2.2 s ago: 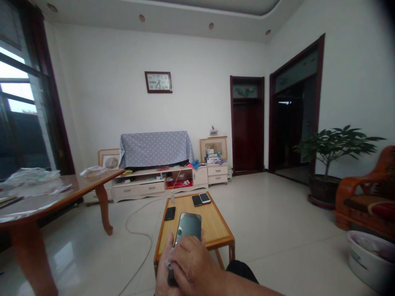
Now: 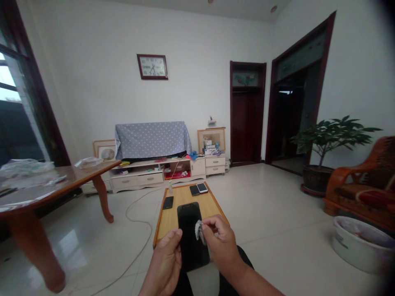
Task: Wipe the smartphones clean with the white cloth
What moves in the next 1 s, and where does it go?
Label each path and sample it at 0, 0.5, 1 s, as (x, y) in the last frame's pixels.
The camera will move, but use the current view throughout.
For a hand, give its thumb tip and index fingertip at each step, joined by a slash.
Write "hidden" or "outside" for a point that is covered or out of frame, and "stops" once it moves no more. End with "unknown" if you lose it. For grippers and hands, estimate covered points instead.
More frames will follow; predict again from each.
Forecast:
small white cloth: (199, 231) (205, 231) (205, 216)
left hand: (185, 230)/(186, 230) (188, 231)/(190, 229) (199, 232)/(196, 222)
right hand: (204, 227)/(203, 228) (208, 224)/(207, 228) (211, 211)/(209, 212)

